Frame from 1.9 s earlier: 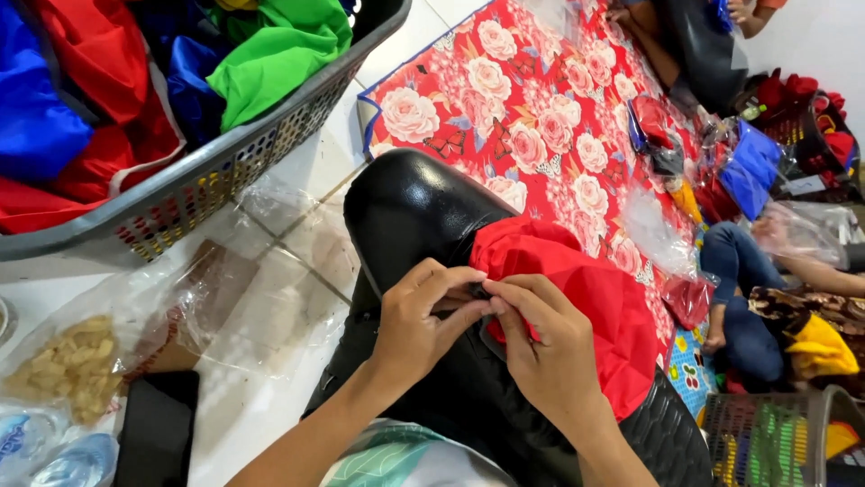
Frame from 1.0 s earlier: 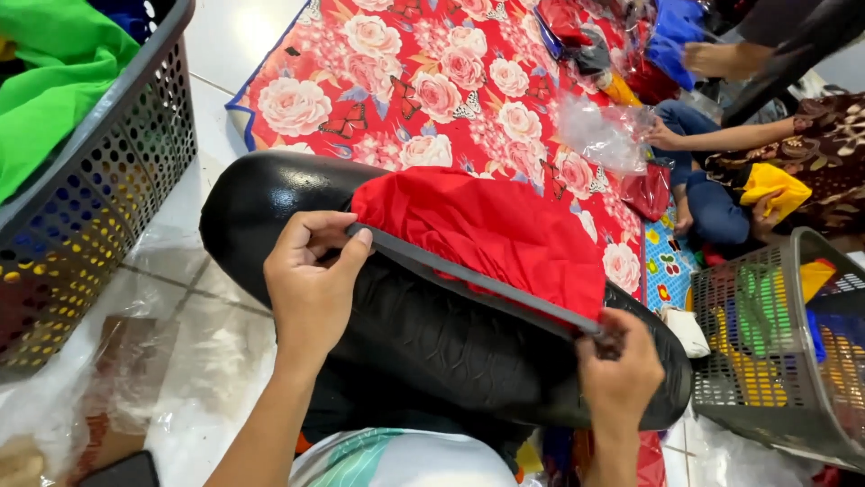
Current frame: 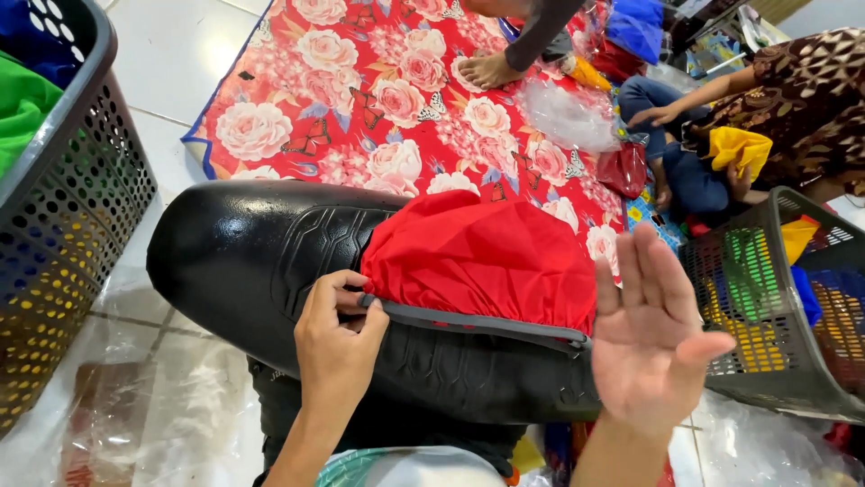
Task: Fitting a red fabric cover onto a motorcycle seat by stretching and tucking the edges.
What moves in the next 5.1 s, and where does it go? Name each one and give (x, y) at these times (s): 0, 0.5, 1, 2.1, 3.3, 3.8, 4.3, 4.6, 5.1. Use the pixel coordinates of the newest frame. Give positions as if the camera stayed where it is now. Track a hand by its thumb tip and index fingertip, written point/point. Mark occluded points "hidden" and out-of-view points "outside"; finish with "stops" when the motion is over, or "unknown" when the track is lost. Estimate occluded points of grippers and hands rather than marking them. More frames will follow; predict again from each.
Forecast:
red fabric cover with gray trim: (480, 264) (475, 261) (502, 264) (513, 274) (514, 262) (501, 261) (497, 263) (496, 263) (488, 263)
left hand: (378, 310)/(366, 283) (385, 307)/(366, 276) (437, 299)/(437, 259) (497, 318)/(510, 302) (480, 345)/(498, 316) (473, 341)/(500, 311) (475, 344)/(498, 312) (476, 347)/(498, 317) (473, 346)/(490, 318)
right hand: (680, 326)/(639, 245) (587, 256)/(535, 201) (544, 254)/(498, 218) (600, 362)/(605, 338) (518, 331)/(557, 316) (523, 339)/(528, 319) (573, 285)/(582, 262) (546, 182)/(546, 181) (527, 153)/(509, 150)

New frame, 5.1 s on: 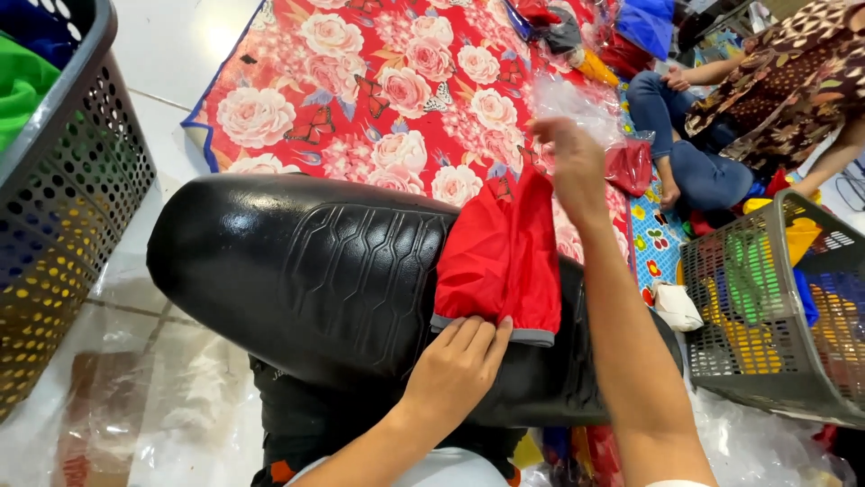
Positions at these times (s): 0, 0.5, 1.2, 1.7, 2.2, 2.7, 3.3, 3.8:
red fabric cover with gray trim: (503, 260) (497, 265) (497, 261) (490, 251) (488, 247) (490, 245) (494, 251) (500, 243)
left hand: (488, 344)/(505, 315) (491, 346)/(502, 316) (487, 336)/(492, 319) (480, 331)/(483, 315) (478, 325)/(487, 297) (472, 319)/(488, 288) (479, 318)/(490, 299) (481, 318)/(483, 300)
right hand: (543, 147)/(524, 144) (463, 259)/(435, 227) (460, 264)/(427, 224) (523, 319)/(529, 305) (518, 339)/(507, 323) (519, 331)/(511, 310) (524, 321)/(515, 301) (520, 303)/(517, 291)

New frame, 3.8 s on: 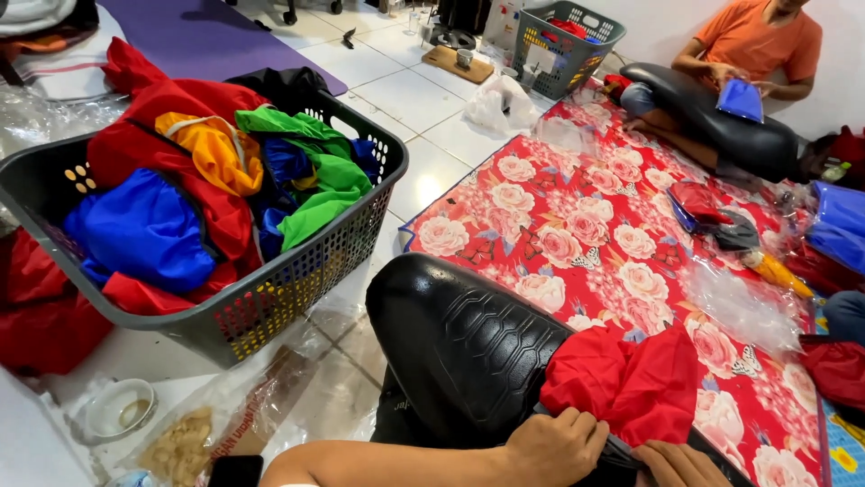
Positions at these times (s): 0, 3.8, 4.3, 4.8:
red fabric cover with gray trim: (624, 386) (596, 462) (676, 439) (746, 419)
left hand: (590, 439)/(595, 422) (674, 430)/(674, 405) (675, 480)/(690, 448) outside

